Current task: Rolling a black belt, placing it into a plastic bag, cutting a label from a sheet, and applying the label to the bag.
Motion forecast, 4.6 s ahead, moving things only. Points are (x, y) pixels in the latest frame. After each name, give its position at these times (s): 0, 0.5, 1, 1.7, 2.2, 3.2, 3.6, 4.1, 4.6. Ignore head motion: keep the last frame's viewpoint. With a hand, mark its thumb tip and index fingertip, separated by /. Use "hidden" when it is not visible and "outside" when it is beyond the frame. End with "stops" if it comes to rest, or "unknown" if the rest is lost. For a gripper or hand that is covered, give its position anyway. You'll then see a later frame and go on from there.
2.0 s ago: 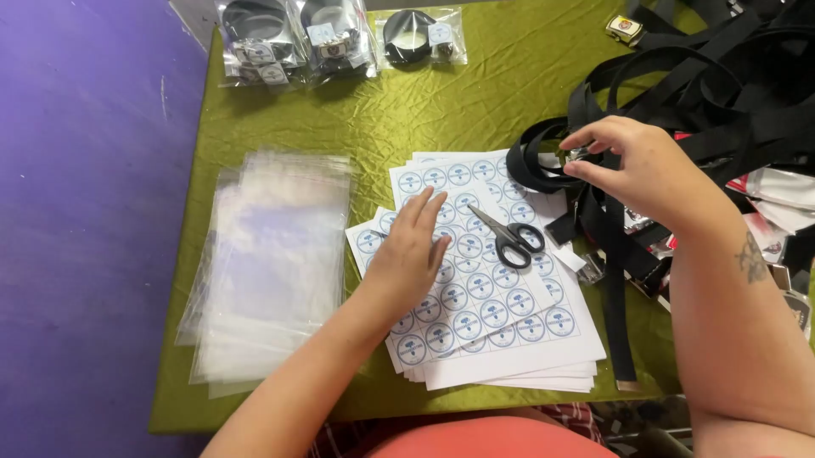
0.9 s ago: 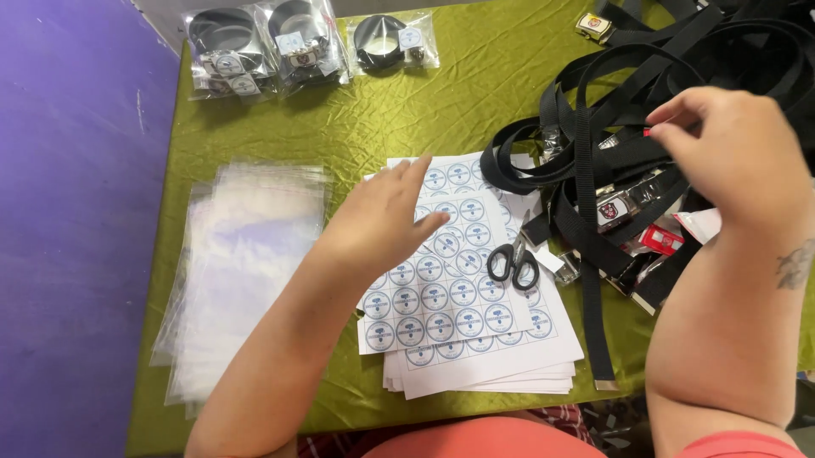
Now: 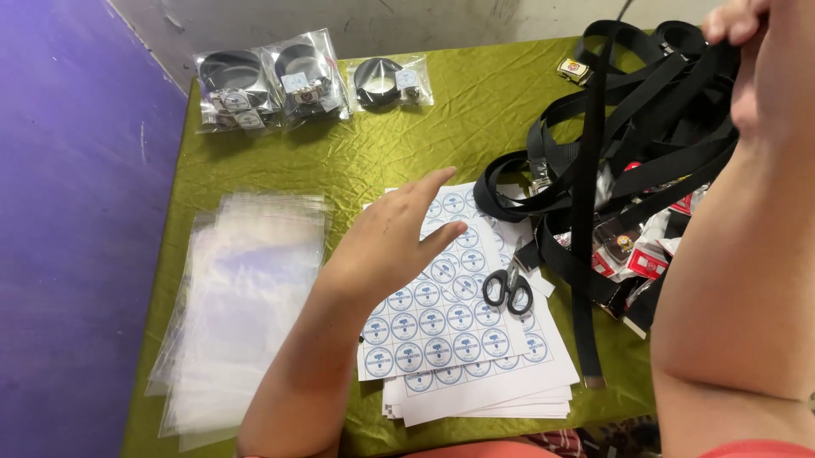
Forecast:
black belt with silver buckle: (588, 146) (533, 150) (600, 62) (414, 320) (414, 309) (517, 289) (522, 282) (491, 211) (481, 223)
left hand: (464, 226)/(452, 169) (523, 217)/(497, 168) (387, 134)/(390, 124) (360, 132)/(382, 102) (461, 198)/(479, 193) (435, 195)/(421, 189) (435, 223)/(434, 190) (402, 219)/(398, 198) (454, 212)/(458, 202)

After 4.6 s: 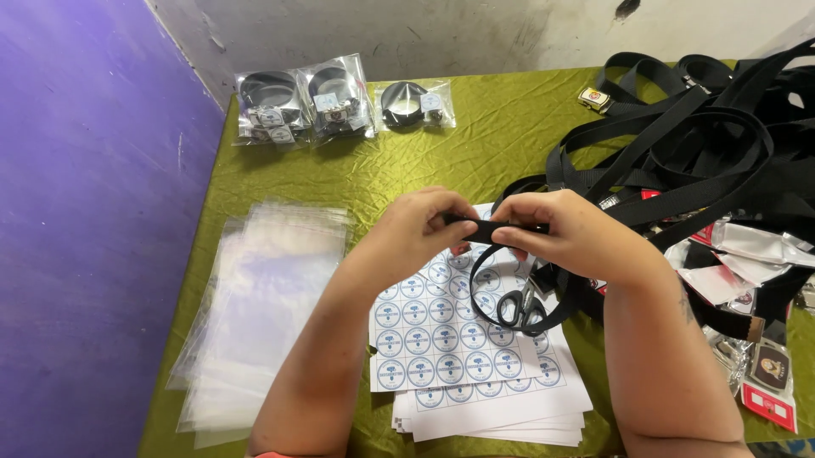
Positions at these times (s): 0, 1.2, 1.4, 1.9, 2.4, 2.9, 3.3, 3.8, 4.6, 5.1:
black belt with silver buckle: (497, 239) (456, 209) (467, 224) (442, 195) (434, 177) (441, 165) (430, 209) (463, 265) (432, 298) (431, 286)
left hand: (471, 228)/(475, 219) (363, 183)/(361, 199) (458, 212)/(445, 224) (353, 171)/(351, 188) (299, 158)/(297, 174) (310, 167)/(309, 184) (361, 187)/(358, 205) (442, 270)/(433, 280) (481, 212)/(494, 205) (480, 189)/(470, 203)
right hand: (495, 235)/(498, 244) (550, 213)/(563, 235) (519, 225)/(531, 241) (564, 209)/(562, 225) (628, 190)/(605, 181) (631, 169)/(635, 141) (574, 193)/(560, 170) (663, 109)/(652, 89) (538, 169)/(522, 147) (510, 174)/(500, 186)

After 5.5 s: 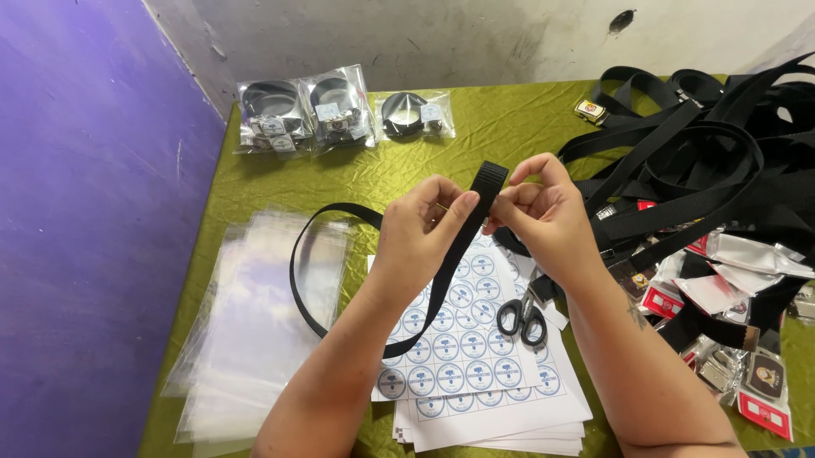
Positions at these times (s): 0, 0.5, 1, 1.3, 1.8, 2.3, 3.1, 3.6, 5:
black belt with silver buckle: (436, 290) (436, 281) (466, 231) (445, 245) (494, 221) (476, 218) (485, 208) (467, 203) (485, 215)
left hand: (472, 198)/(466, 213) (469, 191)/(468, 198) (482, 216)/(477, 201) (466, 208)/(461, 208) (489, 243)/(487, 215) (481, 225)/(476, 210) (483, 231)/(482, 211) (480, 225)/(469, 213) (507, 256)/(490, 168)
right hand: (489, 202)/(502, 183) (480, 207)/(479, 204) (511, 188)/(501, 194) (497, 198)/(502, 176) (507, 192)/(520, 180) (484, 206)/(480, 204) (521, 188)/(500, 205) (466, 242)/(481, 171) (521, 187)/(485, 194)

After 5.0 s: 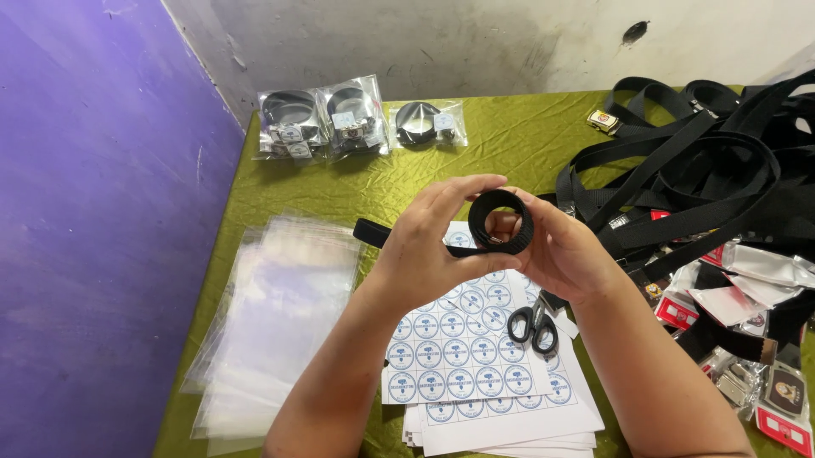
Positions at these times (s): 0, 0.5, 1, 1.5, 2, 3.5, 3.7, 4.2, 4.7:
black belt with silver buckle: (497, 223) (507, 219) (477, 203) (483, 214) (512, 213) (521, 192) (526, 190) (518, 212) (479, 202)
left hand: (519, 263)/(503, 177) (504, 251)/(494, 181) (494, 229)/(470, 186) (500, 234)/(478, 183) (501, 253)/(491, 186) (485, 256)/(485, 206) (486, 257)/(491, 214) (498, 242)/(498, 180) (484, 219)/(473, 213)
right hand: (532, 196)/(497, 202) (529, 186)/(505, 221) (475, 242)/(477, 192) (469, 245)/(489, 180) (530, 188)/(509, 182) (505, 212)/(525, 153) (538, 193)/(539, 158) (546, 178)/(508, 232) (515, 201)/(500, 169)

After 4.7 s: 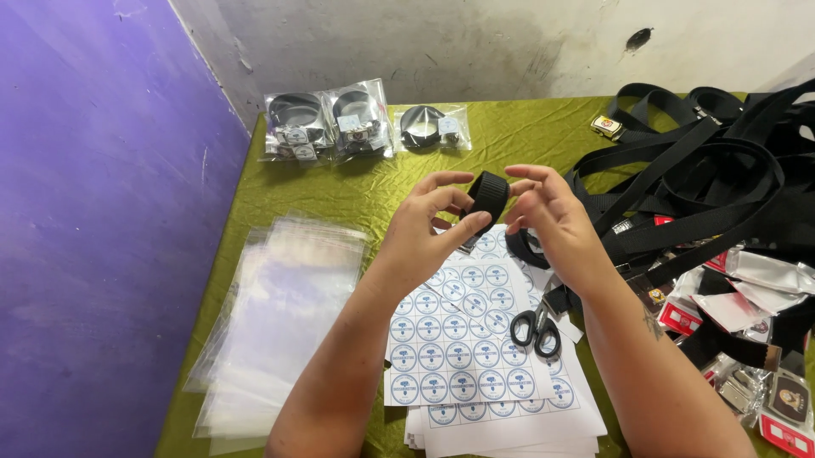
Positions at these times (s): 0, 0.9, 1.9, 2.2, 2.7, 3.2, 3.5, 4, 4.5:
black belt with silver buckle: (484, 204) (477, 214) (463, 280) (468, 284) (473, 278) (489, 279) stops
black-handled scissors: (537, 328) hidden (526, 343) (531, 344) (540, 345) (550, 346) stops
small cut piece of label sheet: (469, 295) (456, 327) (464, 361) stops
left hand: (489, 220)/(478, 214) (476, 237)/(462, 228) (463, 298)/(454, 295) (459, 304)/(458, 300) (433, 286)/(432, 259) (463, 290)/(466, 274) (475, 298)/(470, 271) (415, 298)/(407, 267) (323, 285)/(303, 265)
right hand: (521, 203)/(505, 171) (444, 338)/(441, 303) (512, 352)/(511, 328) (496, 335)/(492, 318) (481, 298)/(474, 281) (488, 292)/(501, 291) (502, 288)/(513, 291) (489, 311)/(498, 293) (483, 308)/(490, 292)

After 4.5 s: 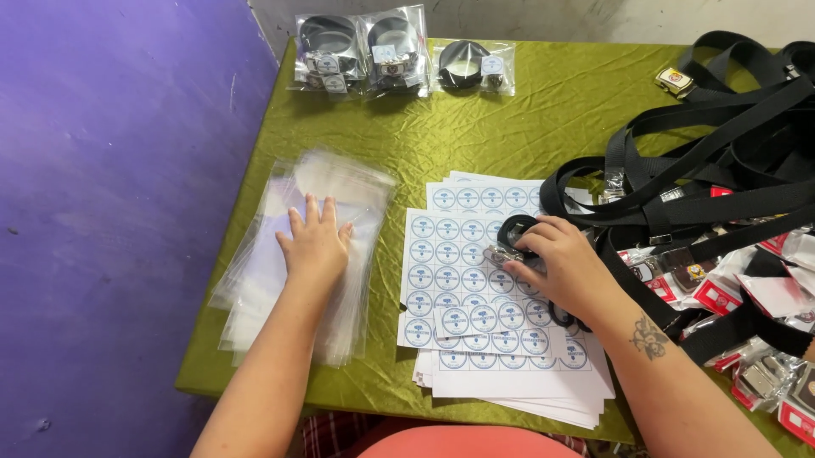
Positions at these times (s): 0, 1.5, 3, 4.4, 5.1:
black belt with silver buckle: (517, 239) (513, 221) (522, 224) (522, 226) (505, 226)
clear plastic bag: (318, 261) (381, 253) (405, 227) (414, 176) (426, 172)
left hand: (347, 224)/(327, 203) (496, 234)/(488, 213) (482, 250)/(466, 234) (442, 228)/(456, 217) (456, 239)/(472, 212)
right hand: (507, 264)/(516, 248) (514, 248)/(520, 234) (522, 258)/(522, 231) (528, 265)/(527, 240) (508, 259)/(514, 246)

